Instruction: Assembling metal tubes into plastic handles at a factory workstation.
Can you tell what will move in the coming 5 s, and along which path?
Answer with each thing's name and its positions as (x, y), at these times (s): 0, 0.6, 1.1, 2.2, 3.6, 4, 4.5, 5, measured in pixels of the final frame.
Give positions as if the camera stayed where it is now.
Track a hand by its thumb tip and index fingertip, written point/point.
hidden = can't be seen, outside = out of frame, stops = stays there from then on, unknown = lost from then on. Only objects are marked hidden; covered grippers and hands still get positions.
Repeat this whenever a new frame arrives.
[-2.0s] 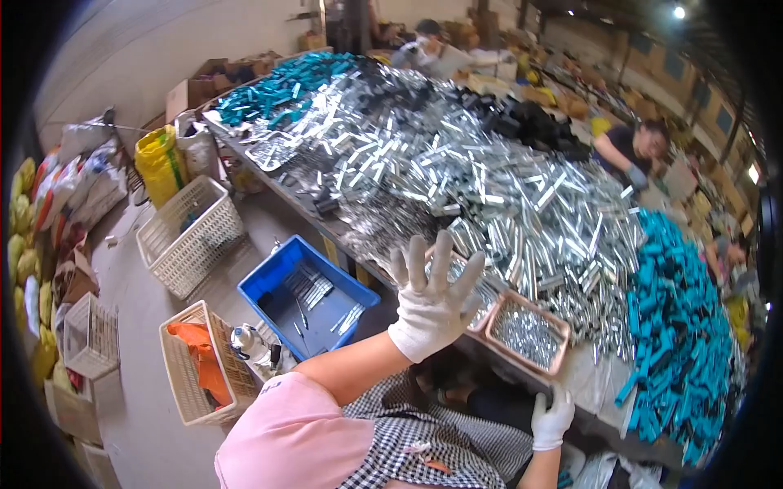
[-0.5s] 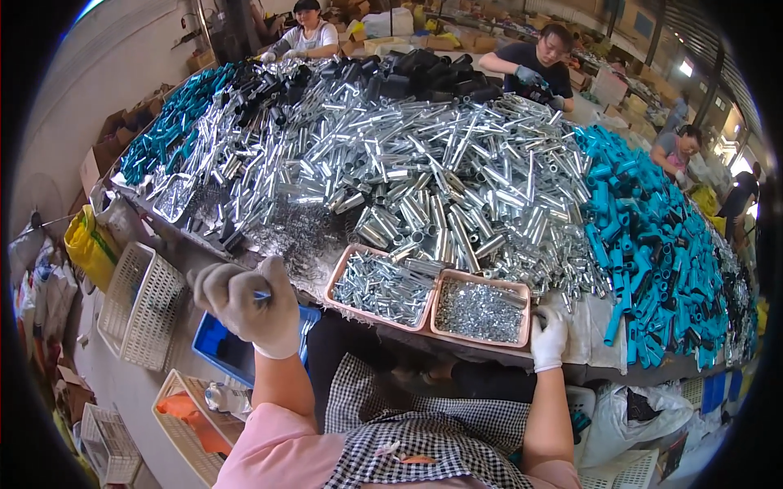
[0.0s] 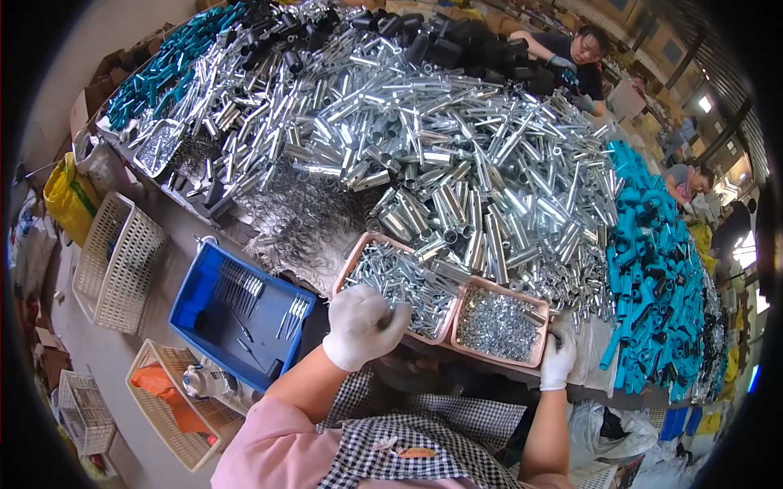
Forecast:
silver metal tube: hidden hidden hidden (495, 341) (500, 410) (552, 394) (537, 393) (473, 423)
left hand: (403, 306)/(380, 324) (427, 281)/(441, 261) (421, 276)/(431, 261) (499, 350)/(506, 339) (505, 403)/(505, 387) (496, 358)/(499, 335) (492, 340)/(497, 320) (449, 428)/(456, 412)
right hand: (551, 337)/(551, 331) (547, 338)/(550, 334) (540, 332)/(543, 331) (497, 373)/(506, 337) (492, 419)/(493, 387) (561, 398)/(544, 391) (538, 411)/(537, 394) (457, 442)/(478, 397)

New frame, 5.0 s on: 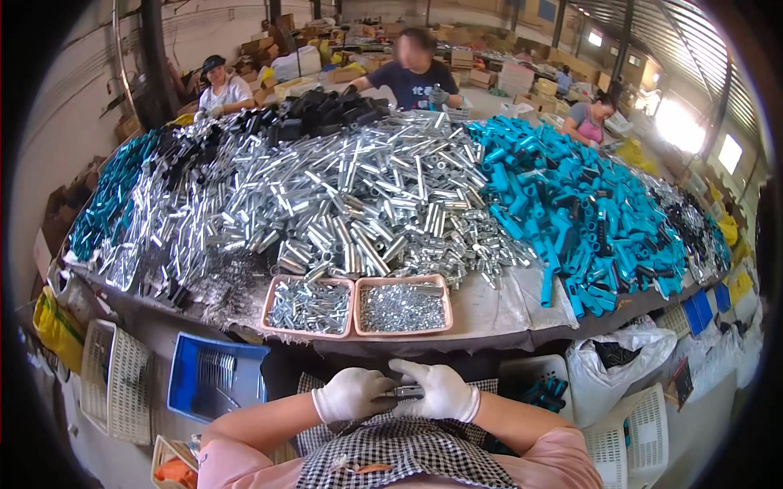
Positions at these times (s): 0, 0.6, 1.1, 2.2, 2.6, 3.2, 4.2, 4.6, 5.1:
silver metal tube: (406, 392) (382, 380) (375, 374) (381, 378) (424, 373) (407, 372) (412, 375) (441, 372) (457, 375)
thin metal rod: hidden hidden hidden (277, 360) (369, 349) (372, 357) hidden hidden hidden
left hand: (390, 406)/(391, 390) (357, 403)/(336, 362) (266, 365)/(266, 364) (258, 338)/(254, 330) (347, 329)/(346, 331) (368, 348)/(374, 352) (377, 354)/(388, 359) (413, 347)/(421, 356) (446, 338)/(440, 346)
right hand: (394, 411)/(393, 366) (389, 395)/(384, 381) (380, 388)/(376, 375) (385, 391)/(388, 374) (426, 387)/(433, 370) (421, 384)/(427, 369) (426, 389)/(429, 370) (447, 385)/(456, 369) (466, 378)/(455, 386)

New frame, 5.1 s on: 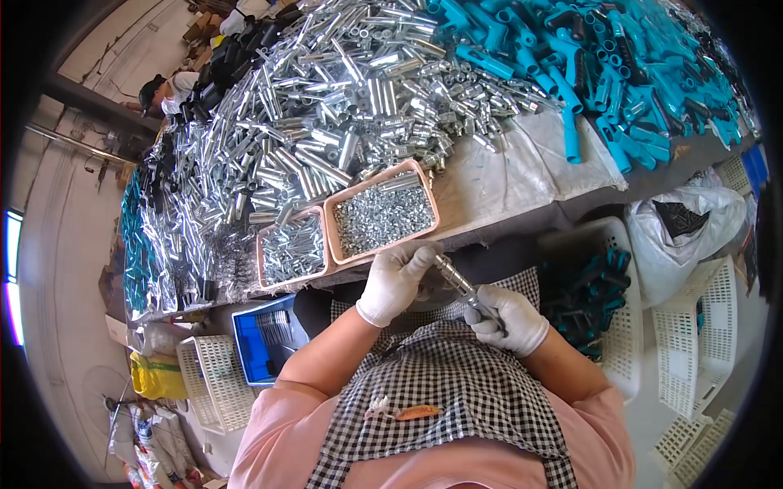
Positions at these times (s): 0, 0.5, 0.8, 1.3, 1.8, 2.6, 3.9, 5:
silver metal tube: (462, 287) (462, 284) (468, 286) (484, 281) (547, 250) (482, 257) (397, 318) hidden
straight teal plastic sleeve: (571, 138) (571, 138) (571, 138) (571, 138) (572, 124) (405, 219) (365, 321) (384, 280)
left hand: (430, 247)/(438, 252) (435, 250)/(443, 256) (430, 258)/(443, 259) (458, 267)/(473, 253) (590, 144)/(561, 130) (387, 208)/(378, 189) (331, 303)/(350, 310) (325, 258)/(323, 241)
right hand: (478, 288)/(466, 301) (478, 288)/(469, 301) (473, 306)/(480, 282) (486, 303)/(494, 280) (541, 274)/(549, 253) (484, 279)/(490, 261) (383, 343)/(386, 318) (385, 305)/(396, 293)

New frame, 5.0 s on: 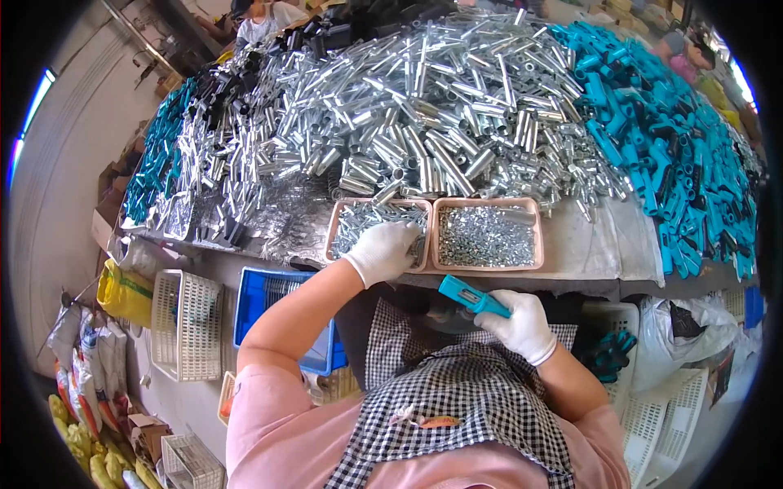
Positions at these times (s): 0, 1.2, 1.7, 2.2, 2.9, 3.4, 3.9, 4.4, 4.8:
straight teal plastic sleeve: (472, 297) (487, 317) (484, 326) (510, 299) (512, 294) (509, 311) (498, 337) (535, 284) (517, 283)
left hand: (407, 253)/(410, 236) (468, 309)/(469, 305) (463, 339)/(464, 315) (494, 253)/(493, 240) (450, 223)/(454, 220) (488, 310)/(491, 301) (466, 338)/(483, 318) (487, 243)/(475, 242) (485, 249)/(476, 243)
right hand: (475, 321)/(484, 313) (473, 328)/(489, 315) (486, 347)/(497, 321) (516, 336)/(521, 307) (523, 324)/(527, 302) (508, 330)/(513, 305) (505, 357)/(500, 309) (542, 308)/(534, 280) (529, 304)/(515, 280)

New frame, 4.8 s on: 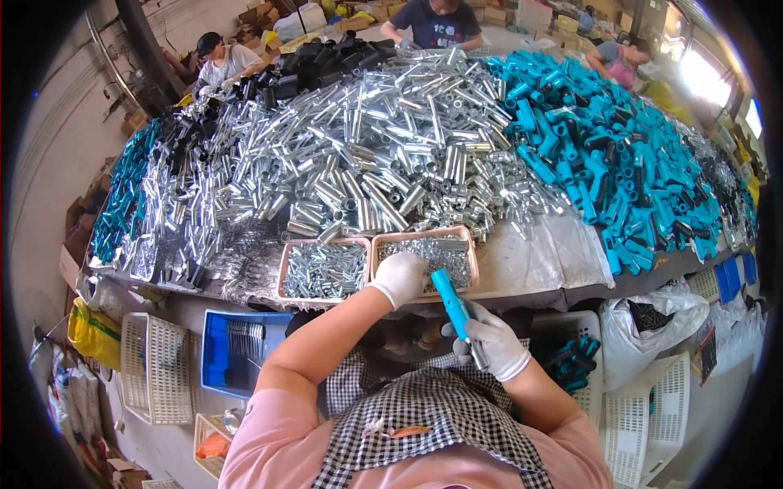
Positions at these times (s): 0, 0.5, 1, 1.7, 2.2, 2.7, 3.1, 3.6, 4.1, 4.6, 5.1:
straight teal plastic sleeve: (451, 304) (449, 304) (441, 336) (435, 344) (422, 264) (444, 237) (447, 239) (452, 243) (453, 247) (441, 241) (436, 239)
black plastic grip: hidden hidden hidden hidden hidden hidden hidden hidden hidden (320, 64) (355, 105)
left hand: (425, 279)/(416, 275) (408, 272)/(411, 266) (425, 331)/(427, 325) (416, 357)/(413, 338) (402, 264)/(392, 230) (342, 46)/(319, 40) (335, 60)/(316, 61) (337, 67)/(319, 58) (324, 76)/(317, 65) (326, 70)/(327, 62) (357, 121)/(363, 89)
right hand: (467, 323)/(453, 304) (465, 318)/(450, 306) (447, 338)/(431, 326) (441, 366)/(432, 331) (430, 288)/(423, 261) (454, 246)/(447, 245) (456, 252)/(451, 246) (456, 256)/(450, 250) (462, 260)/(454, 255) (454, 251)/(443, 248) (452, 249)/(438, 256)

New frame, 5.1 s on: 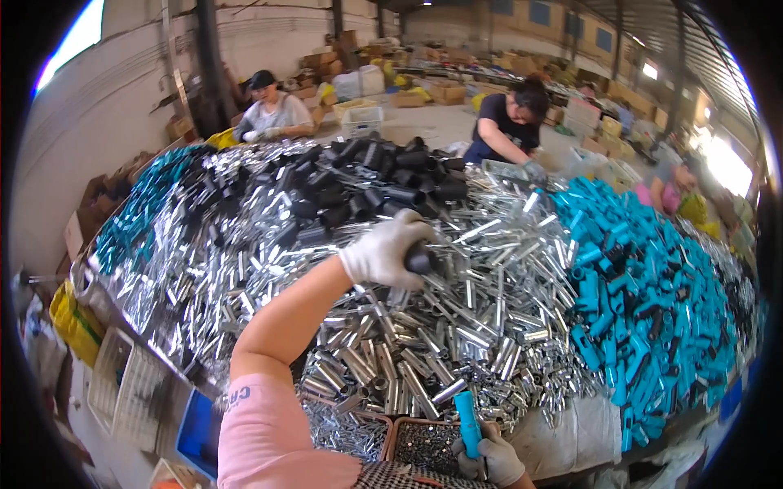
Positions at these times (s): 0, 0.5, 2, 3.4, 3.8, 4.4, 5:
straight teal plastic sleeve: (467, 423) (474, 418) outside outside outside hidden hidden
black plastic grip: (418, 258) (426, 366) outside outside outside outside outside
teal pistol-shaped handle: hidden hidden hidden hidden (642, 344) outside outside
left hand: (417, 282)/(433, 238) (416, 378)/(442, 340) outside outside outside outside outside
right hand: (481, 441)/(463, 437) (484, 434)/(468, 432) outside (573, 422)/(595, 396) (629, 363)/(645, 347) outside outside

